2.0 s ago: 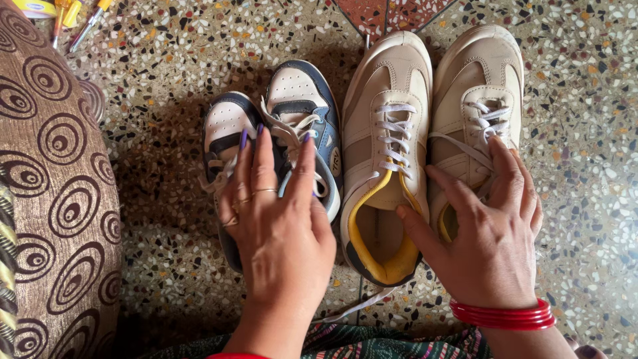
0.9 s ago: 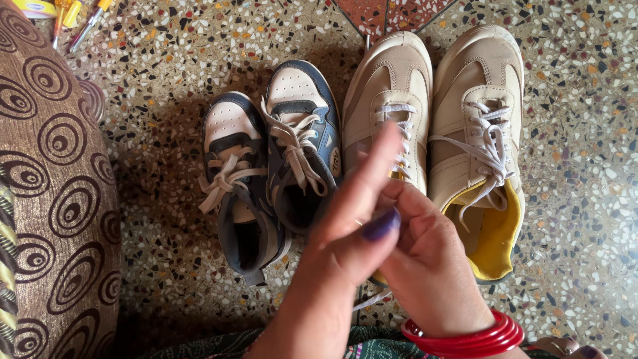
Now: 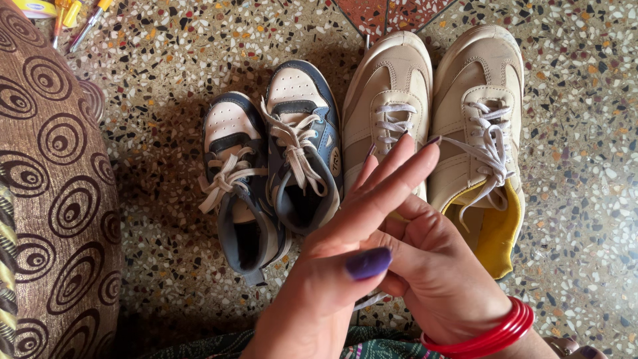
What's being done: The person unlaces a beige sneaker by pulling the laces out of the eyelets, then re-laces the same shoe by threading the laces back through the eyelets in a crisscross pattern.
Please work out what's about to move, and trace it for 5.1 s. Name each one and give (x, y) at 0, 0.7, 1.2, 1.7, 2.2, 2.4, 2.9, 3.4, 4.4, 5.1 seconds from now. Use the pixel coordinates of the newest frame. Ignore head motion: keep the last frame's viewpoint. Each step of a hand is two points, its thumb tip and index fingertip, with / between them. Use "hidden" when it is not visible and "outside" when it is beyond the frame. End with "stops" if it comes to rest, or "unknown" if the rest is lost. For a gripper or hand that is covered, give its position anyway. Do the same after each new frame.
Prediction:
beige sneaker with yellow lining: (477, 150) (477, 150) (477, 150) (465, 145) (454, 147) (411, 154) (404, 160) (405, 167) stops
beige sneaker with yellow lining: (386, 145) (386, 145) (386, 145) (386, 145) (363, 152) (322, 156) (310, 159) stops
small blue and white sneaker: (302, 150) (302, 150) (302, 150) (298, 147) (283, 142) (243, 141) (228, 148) stops
small blue and white sneaker: (240, 184) (240, 184) (240, 184) (232, 181) (215, 178) (173, 178) (163, 182) stops
white shoelace: (488, 148) (488, 148) (488, 148) (479, 125) (462, 129) (418, 134) (407, 155) (412, 160) (420, 173) (418, 180)
left hand: (378, 249)/(428, 153) (357, 206)/(357, 162) (352, 204)/(333, 154) (354, 225)/(348, 183) (331, 213)/(323, 179) (288, 214)/(284, 177) (343, 213)/(357, 170) (372, 234)/(363, 219) (411, 228)/(414, 175) (388, 210)/(394, 182)
right hand: (376, 241)/(362, 193) (405, 210)/(420, 168) (429, 184)/(475, 127) (437, 196)/(473, 137) (451, 186)/(463, 140) (402, 215)/(412, 153) (460, 173)/(461, 150) (406, 191)/(426, 169) (587, 133)/(590, 140) (417, 216)/(424, 182)

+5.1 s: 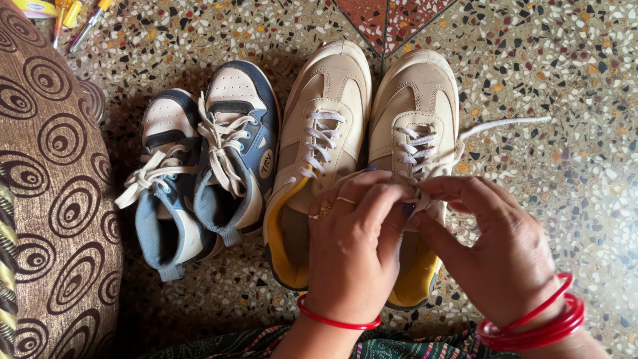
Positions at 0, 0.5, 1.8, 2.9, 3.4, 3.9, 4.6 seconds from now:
white shoelace: (424, 184) (426, 185) (415, 181) (419, 173) (418, 173) (418, 168) (419, 177)
left hand: (394, 215)/(401, 187) (401, 222)/(401, 188) (261, 156)/(171, 138) (381, 224)/(385, 178) (384, 216)/(372, 181) (401, 220)/(401, 171) (405, 220)/(409, 209)
right hand: (423, 221)/(430, 186) (432, 211)/(431, 169) (623, 159)/(634, 146) (432, 214)/(438, 176) (426, 212)/(437, 184) (416, 216)/(420, 194) (427, 224)/(462, 212)

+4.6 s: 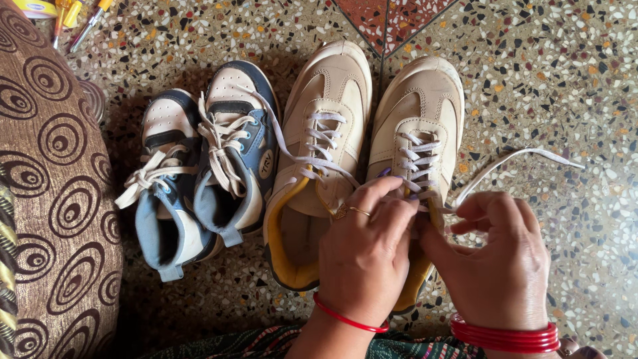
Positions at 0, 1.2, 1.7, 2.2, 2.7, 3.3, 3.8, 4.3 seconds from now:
white shoelace: (419, 177) (414, 185) (414, 180) (416, 178) (411, 184) (412, 181) (419, 179) (386, 179)
left hand: (404, 221)/(408, 210) (361, 212)/(367, 192) (390, 223)/(396, 188) (419, 225)/(410, 217) (371, 200)/(363, 205) (421, 229)/(427, 194) (417, 226)/(411, 222) (231, 170)/(196, 151)
right hand: (427, 225)/(462, 213) (427, 213)/(471, 190) (431, 215)/(462, 216) (437, 226)/(450, 221) (441, 217)/(459, 223) (433, 220)/(457, 214) (438, 217)/(455, 219) (442, 204)/(465, 211)

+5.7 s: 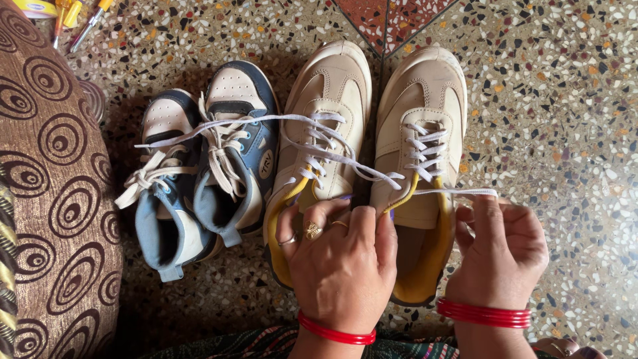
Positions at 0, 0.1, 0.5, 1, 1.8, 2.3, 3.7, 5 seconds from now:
beige sneaker with yellow lining: (419, 175) (419, 174) (402, 169) (402, 169) (407, 167) (406, 167) (407, 170) (419, 179)
left hand: (385, 216)/(370, 229) (385, 215)/(369, 221) (400, 225)/(386, 219) (404, 223)/(385, 187) (396, 235)/(385, 192) (392, 234)/(387, 195) (390, 233)/(390, 193) (385, 231)/(398, 181)
right hand: (485, 194)/(484, 204) (482, 194)/(488, 202) (446, 214)/(455, 182) (459, 198)/(461, 196) (433, 211)/(441, 179) (426, 213)/(440, 195) (440, 206)/(444, 192) (449, 199)/(458, 202)

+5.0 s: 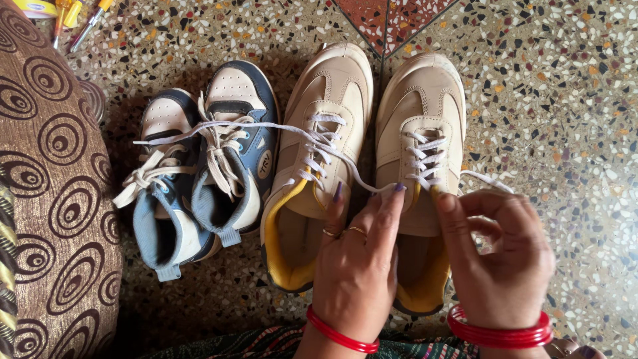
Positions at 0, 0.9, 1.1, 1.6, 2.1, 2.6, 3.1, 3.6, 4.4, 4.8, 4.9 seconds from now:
white shoelace: (424, 168) (423, 161) (424, 161) (424, 164) (423, 167) (426, 155) (429, 155) (410, 170) (425, 161) (405, 178) (405, 178)
left hand: (385, 232)/(398, 182) (412, 207)/(425, 177) (420, 203)/(424, 178) (421, 194)/(421, 184) (420, 198)/(418, 178) (438, 200)/(427, 192) (427, 215)/(428, 210) (382, 181)/(365, 155) (436, 198)/(423, 201) (337, 210)/(337, 194) (305, 203)/(299, 196)
right hand: (449, 199)/(458, 203) (443, 214)/(472, 198) (447, 216)/(474, 202) (446, 215)/(468, 208) (447, 216)/(466, 208) (445, 212)/(464, 207) (451, 211)/(466, 207) (448, 214)/(464, 206) (448, 211)/(463, 204) stops

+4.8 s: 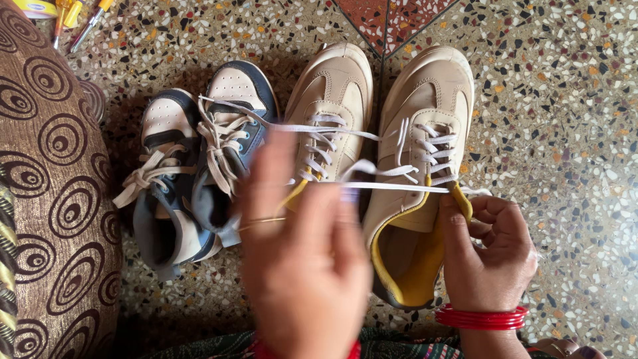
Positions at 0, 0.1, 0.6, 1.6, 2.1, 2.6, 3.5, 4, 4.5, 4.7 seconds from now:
beige sneaker with yellow lining: (418, 177) (417, 178) (420, 175) (410, 178) (424, 180) (448, 180) (414, 175) (419, 177) (399, 182) (407, 179)
beige sneaker with yellow lining: (317, 165) (317, 165) (317, 165) (317, 165) (317, 165) (320, 163) (283, 159) stops
small blue and white sneaker: (235, 150) (235, 150) (235, 150) (235, 150) (235, 150) (234, 151) (196, 149) stops
small blue and white sneaker: (170, 183) (170, 183) (170, 183) (170, 183) (170, 183) (168, 185) (135, 184) stops
white shoelace: (404, 175) (404, 175) (414, 162) (390, 176) (391, 178) (414, 167) (414, 167) (416, 160) (401, 172) (402, 180)
left hand: (336, 207)/(336, 191) (304, 200)/(299, 193) (422, 203)/(423, 186) (283, 200)/(279, 188) (320, 203)/(315, 188) (338, 233)/(336, 162) (412, 224)/(416, 188) (415, 211)/(413, 202) (397, 229)/(391, 221) (358, 224)/(358, 211)
right hand: (453, 205)/(468, 204) (449, 204)/(464, 205) (438, 208)/(455, 201) (430, 210)/(448, 203) (444, 220)/(459, 211) (464, 221)/(483, 206) (436, 212)/(456, 197) (449, 215)/(466, 199) (434, 220)/(447, 206) (452, 208)/(466, 203)

